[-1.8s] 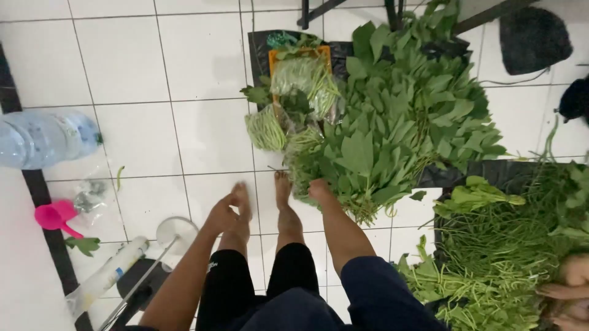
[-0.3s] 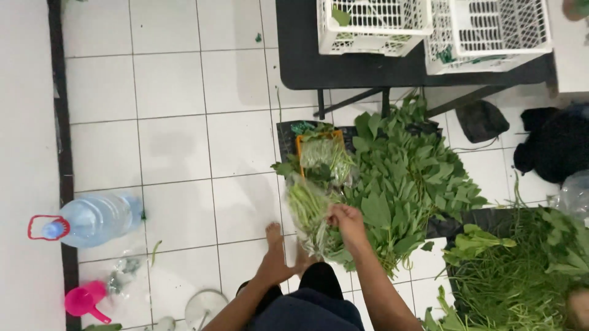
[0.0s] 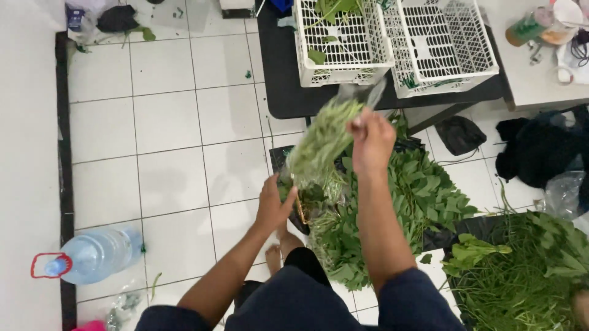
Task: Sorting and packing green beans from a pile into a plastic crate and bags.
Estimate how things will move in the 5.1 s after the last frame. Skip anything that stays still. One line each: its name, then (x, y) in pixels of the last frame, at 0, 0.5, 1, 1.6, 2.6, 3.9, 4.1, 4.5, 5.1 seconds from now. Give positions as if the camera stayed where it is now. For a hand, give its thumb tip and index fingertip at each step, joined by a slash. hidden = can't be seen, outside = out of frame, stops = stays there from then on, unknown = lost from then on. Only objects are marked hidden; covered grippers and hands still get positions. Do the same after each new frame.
clear bag of green beans: (324, 140) (365, 5) (354, 51) stops
clear bag of green beans: (326, 230) (326, 230) (326, 230) (326, 230) (322, 221) outside outside (346, 12) outside
left hand: (295, 191)/(277, 173) (289, 127)/(288, 136) (280, 134)/(281, 135) (310, 185)/(300, 180) (316, 213)/(311, 216) outside outside (398, 13)/(388, 16) (389, 91)/(386, 92)
right hand: (365, 114)/(364, 125) outside/(384, 9) (372, 104)/(347, 98) (281, 249)/(281, 255) (323, 227)/(319, 230) outside outside outside (306, 211)/(301, 210)

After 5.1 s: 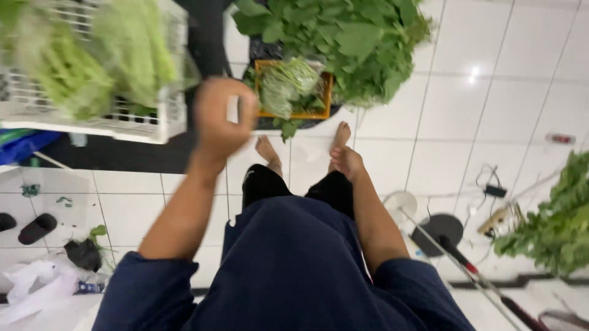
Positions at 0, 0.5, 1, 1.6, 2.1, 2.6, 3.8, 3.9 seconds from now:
clear bag of green beans: hidden hidden hidden (351, 91) (352, 96) (352, 100) (360, 99) (362, 97)
clear bag of green beans: hidden (375, 100) (375, 100) (375, 100) (375, 100) (373, 108) (386, 109) (387, 110)
left hand: (255, 95)/(253, 96) (343, 123)/(340, 125) (363, 84)/(351, 88) (356, 64)/(361, 67) (346, 99)/(334, 89) (346, 101)/(336, 98) (357, 105)/(355, 108) (362, 107)/(359, 112)
right hand: (338, 148)/(334, 150) (362, 120)/(369, 117) (370, 102)/(376, 105) (386, 118)/(386, 123) (382, 122)/(386, 121) (360, 124)/(369, 117) (390, 121)/(393, 128) (391, 124)/(395, 130)

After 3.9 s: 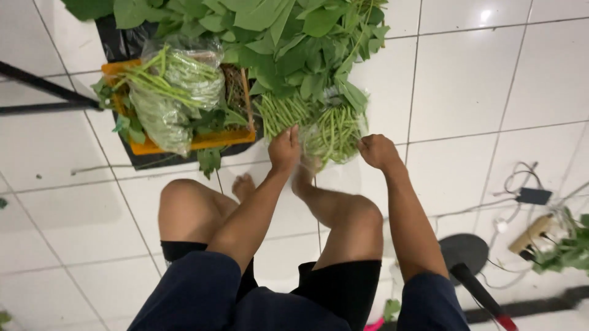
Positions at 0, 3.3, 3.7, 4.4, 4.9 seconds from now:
clear bag of green beans: (335, 133) outside outside hidden hidden
right hand: (358, 145)/(366, 154) outside outside unknown

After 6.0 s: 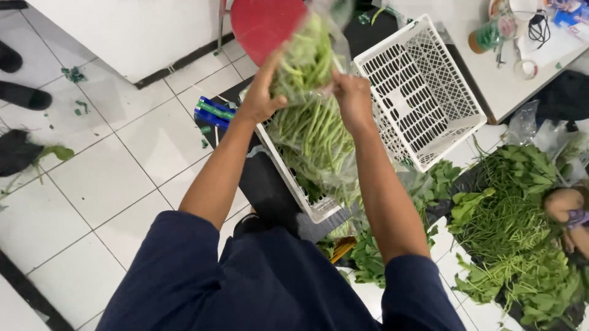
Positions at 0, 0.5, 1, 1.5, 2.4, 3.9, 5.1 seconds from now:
clear bag of green beans: (307, 63) (314, 80) (322, 99) (300, 99) (306, 108) (306, 108) (293, 95)
left hand: (285, 93)/(287, 45) (309, 136)/(304, 96) (276, 62)/(276, 53) (281, 54)/(280, 67) (278, 105)/(276, 94) (162, 271)/(168, 275) (161, 38)/(166, 43)

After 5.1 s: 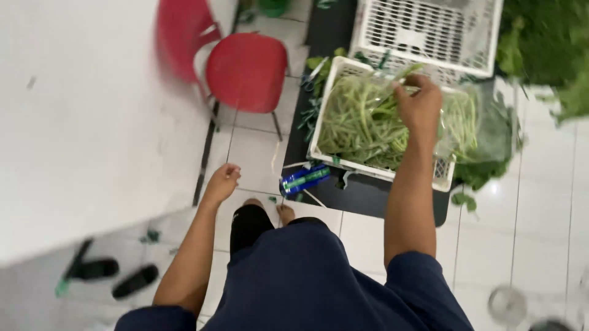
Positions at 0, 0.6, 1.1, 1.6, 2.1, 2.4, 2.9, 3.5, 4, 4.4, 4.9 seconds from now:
clear bag of green beans: (364, 120) (365, 111) (373, 110) (371, 108) (384, 101) (386, 73) (374, 91) stops
white plastic crate: (425, 32) (425, 32) (425, 32) (425, 32) (425, 32) (425, 32) (425, 32) (426, 20) (420, 14) (416, 9) outside
left hand: (238, 169)/(240, 168) (254, 67)/(257, 71) (285, 77)/(288, 82) (347, 53)/(349, 60) (385, 44)/(382, 56) outside/(416, 43) outside/(411, 15) (381, 1)/outside outside outside outside
right hand: (396, 81)/(407, 75) (392, 100)/(400, 95) (398, 101)/(404, 104) (397, 94)/(401, 98) (450, 89)/(464, 89) (443, 8)/outside outside (348, 17)/(371, 16) outside outside (346, 3)/outside

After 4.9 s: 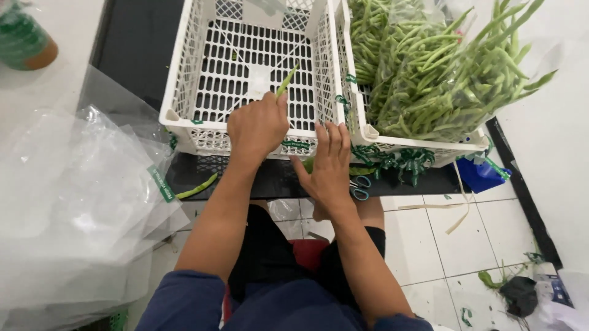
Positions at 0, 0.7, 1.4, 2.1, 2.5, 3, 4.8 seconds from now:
clear bag of green beans: (465, 87) (465, 87) (471, 90) (477, 84) (470, 86) (483, 86) hidden
white plastic crate: (256, 72) (270, 73) stops
few loose green beans: (286, 83) (291, 53) (299, 80) (307, 105) stops
stack of empty clear plastic bags: (78, 207) (78, 207) (78, 207) (78, 207) (78, 207) (78, 207) (98, 180)
left hand: (287, 100)/(273, 119) (289, 78)/(284, 77) (302, 129)/(293, 97) (324, 79)/(310, 70) (333, 81)/(322, 73) (490, 82)/(463, 54) (197, 167)/(157, 140)
right hand: (293, 158)/(317, 125) (427, 142)/(426, 115) (500, 16)/(502, 31) outside/(528, 22) (565, 5)/(538, 18) outside/(585, 34) unknown

